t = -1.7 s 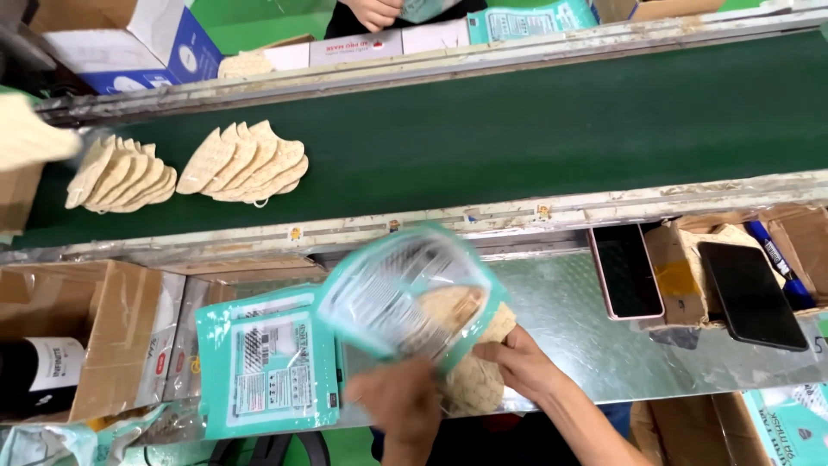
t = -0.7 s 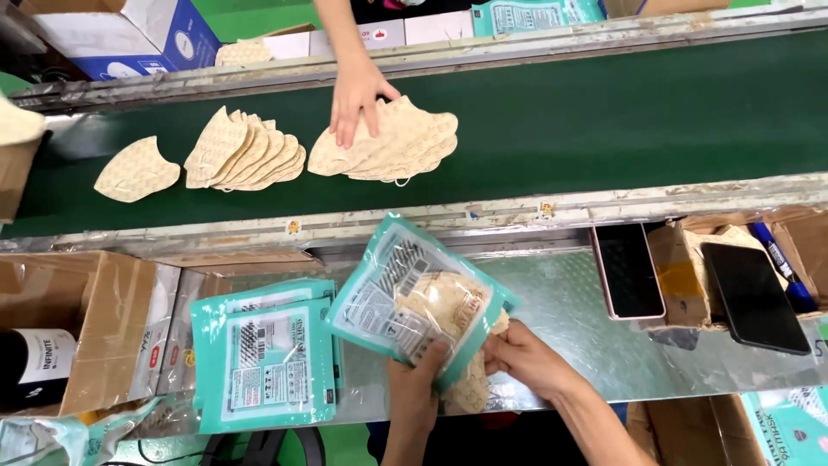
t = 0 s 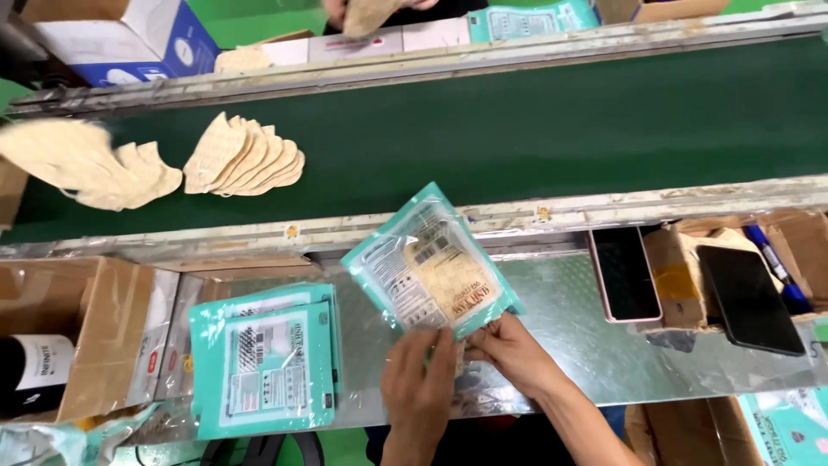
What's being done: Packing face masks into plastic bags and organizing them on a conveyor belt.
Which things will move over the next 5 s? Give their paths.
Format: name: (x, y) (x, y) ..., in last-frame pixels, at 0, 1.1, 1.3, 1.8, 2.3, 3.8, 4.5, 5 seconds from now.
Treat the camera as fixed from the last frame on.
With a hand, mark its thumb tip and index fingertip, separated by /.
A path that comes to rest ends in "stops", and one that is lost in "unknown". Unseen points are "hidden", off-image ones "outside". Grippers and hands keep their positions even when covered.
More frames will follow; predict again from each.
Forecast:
teal plastic mask bag: (430, 269) (427, 283) (406, 310) (406, 317) (476, 299) (467, 357) (470, 363) (475, 357)
stack of beige face masks: (449, 278) (427, 267) (399, 293) (396, 300) hidden hidden (452, 384) (463, 379)
left hand: (456, 352)/(449, 330) (424, 363)/(418, 330) (399, 342)/(394, 322) (428, 339)/(418, 323) (472, 386)/(444, 351) (461, 359)/(457, 355) (417, 370)/(416, 361) (403, 355)/(417, 358)
right hand: (471, 331)/(456, 319) (447, 321)/(441, 304) (455, 324)/(439, 314) (476, 306)/(469, 298) (501, 312)/(497, 294) (487, 363)/(489, 347) (541, 342)/(533, 324) (553, 346)/(556, 331)

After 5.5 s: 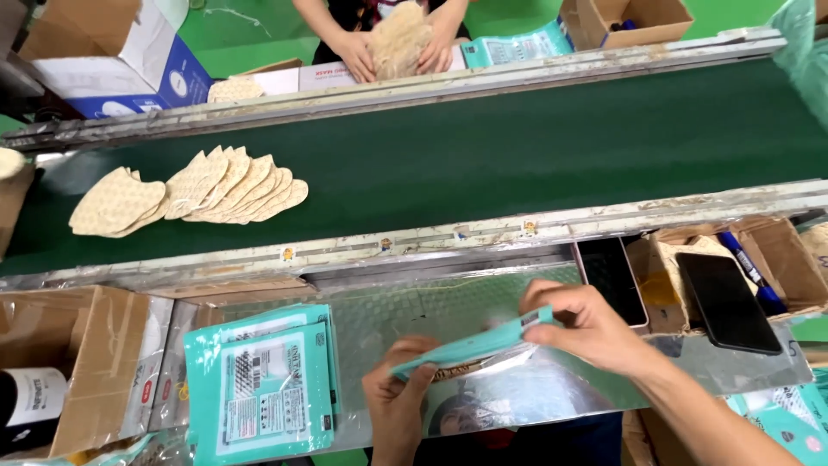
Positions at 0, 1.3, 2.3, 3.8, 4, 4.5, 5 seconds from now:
teal plastic mask bag: (472, 352) (501, 408) (593, 299) hidden hidden hidden hidden
stack of beige face masks: (463, 369) hidden (561, 291) hidden hidden hidden hidden
stack of beige face masks: (233, 186) (233, 186) (233, 186) (338, 184) (363, 174) (382, 156) (375, 137)
left hand: (435, 364)/(437, 356) (422, 399)/(428, 387) (380, 330)/(390, 312) (321, 222)/(296, 168) (354, 200)/(353, 166) (375, 185)/(371, 151) (355, 163)/(348, 152)
right hand: (529, 343)/(523, 338) (584, 412)/(592, 394) (691, 268)/(675, 265) (414, 376)/(410, 374) (443, 364)/(436, 361) (518, 235)/(500, 217) (490, 191)/(485, 173)

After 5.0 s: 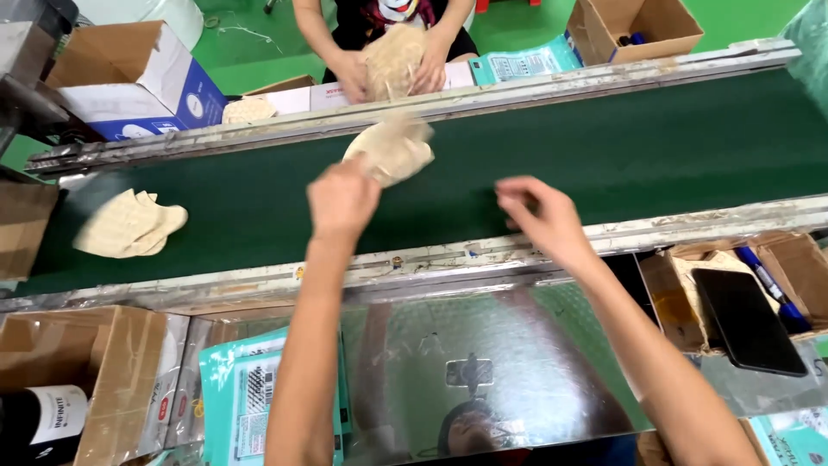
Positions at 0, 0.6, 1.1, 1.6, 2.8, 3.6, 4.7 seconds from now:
stack of beige face masks: (388, 151) (341, 129) (491, 303) (514, 388) (493, 361) (504, 365) (513, 358)
left hand: (369, 178)/(362, 167) (334, 158)/(314, 130) (433, 307)/(442, 273) (454, 370)/(473, 358) (479, 411)/(424, 336) (489, 413)/(469, 334) (501, 395)/(472, 343)
right hand: (504, 204)/(498, 186) (420, 179)/(420, 168) (510, 239)/(509, 232) (499, 325)/(499, 296) (542, 360)/(545, 342) (536, 381)/(515, 328) (522, 374)/(521, 301)

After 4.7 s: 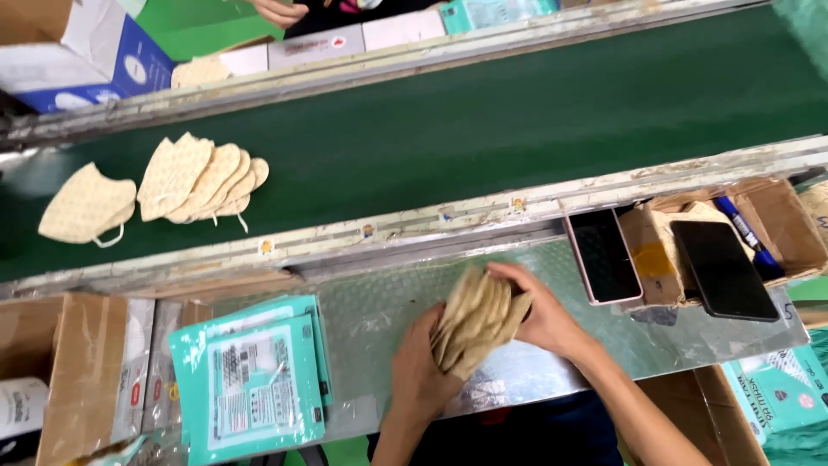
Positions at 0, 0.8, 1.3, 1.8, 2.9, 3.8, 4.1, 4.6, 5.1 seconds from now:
stack of beige face masks: (479, 321) (461, 311) (464, 311) (464, 320) (461, 332) (456, 347) (463, 333) (468, 333) (473, 337)
left hand: (472, 358)/(441, 309) (463, 348)/(419, 300) (461, 351)/(422, 303) (466, 365)/(428, 311) (454, 367)/(430, 322) (458, 371)/(421, 321) (462, 364)/(427, 317) (466, 364)/(437, 325) (471, 367)/(442, 323)
right hand: (492, 336)/(489, 265) (514, 303)/(503, 289) (521, 279)/(515, 273) (503, 332)/(488, 284) (493, 363)/(462, 282) (480, 335)/(463, 312) (492, 331)/(484, 283) (490, 370)/(483, 285) (536, 316)/(506, 276)

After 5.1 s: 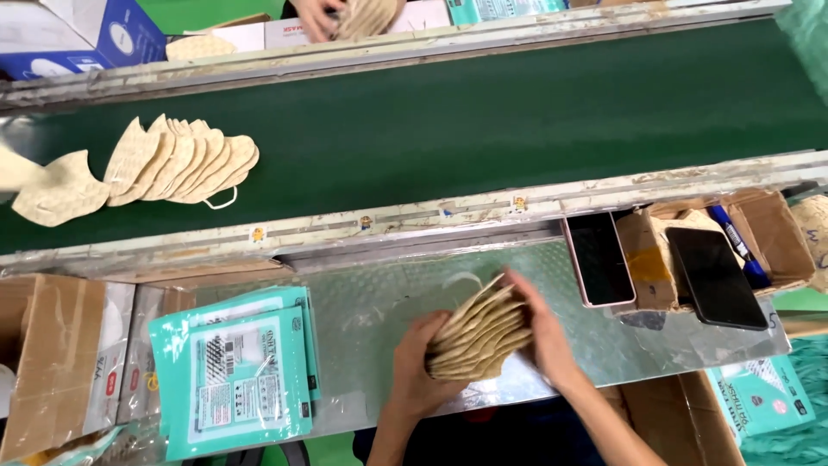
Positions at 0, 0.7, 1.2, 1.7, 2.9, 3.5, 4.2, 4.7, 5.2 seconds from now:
stack of beige face masks: (479, 334) (459, 340) (436, 344) (456, 361) (506, 329) (506, 326) (444, 357) (446, 364) (462, 361)
teal plastic mask bag: (235, 379) (235, 379) (235, 379) (235, 379) (369, 330) (380, 324) (364, 321) (366, 304) (364, 304)
left hand: (475, 364)/(448, 319) (454, 360)/(441, 330) (441, 358)/(426, 324) (416, 382)/(404, 353) (408, 372)/(402, 356) (427, 360)/(414, 347) (398, 366)/(394, 353) (384, 361)/(381, 341) (366, 342)/(363, 330)
right hand: (545, 316)/(513, 274) (477, 366)/(463, 292) (441, 388)/(435, 282) (462, 379)/(453, 356) (505, 335)/(493, 319) (506, 329)/(497, 320) (448, 356)/(441, 334) (446, 363)/(437, 332) (461, 363)/(453, 341)

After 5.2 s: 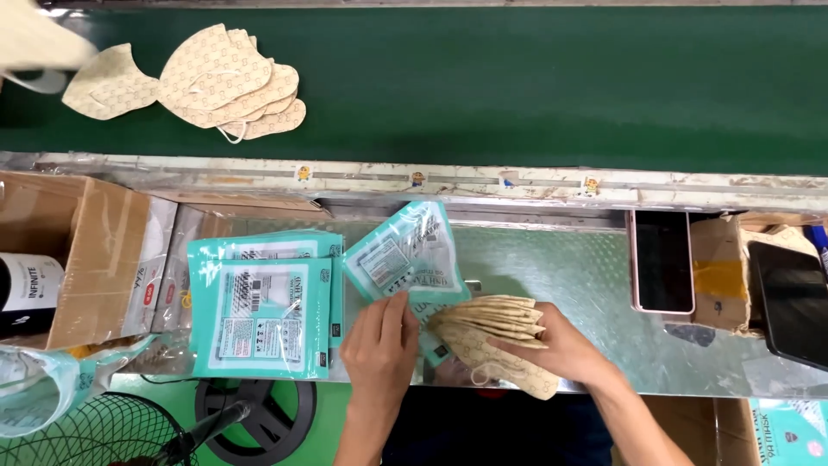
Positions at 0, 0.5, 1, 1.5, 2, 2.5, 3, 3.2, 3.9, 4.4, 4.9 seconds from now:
stack of beige face masks: (494, 339) (499, 347) (483, 352) (459, 317) (456, 311) (447, 311) (444, 304) (458, 283) (467, 230) (455, 238) (439, 253)
teal plastic mask bag: (408, 265) (411, 275) (401, 289) (413, 286) (421, 282) (409, 274) (419, 274) (443, 273) (461, 240) (446, 263) (443, 270)
left hand: (401, 304)/(401, 292) (444, 314)/(442, 299) (453, 331)/(452, 311) (456, 344)/(464, 321) (451, 331)/(438, 305) (431, 328)/(387, 302) (468, 329)/(468, 313) (491, 355)/(496, 332) (460, 342)/(462, 346) (473, 354)/(468, 352) (462, 327)/(467, 327)
right hand: (494, 342)/(487, 317) (492, 343)/(489, 313) (465, 350)/(464, 321) (475, 329)/(461, 310) (475, 323)/(463, 305) (469, 326)/(455, 315) (474, 328)/(472, 333) (474, 325)/(464, 304) (479, 278)/(475, 258) (481, 291)/(477, 271) (470, 296)/(470, 287)

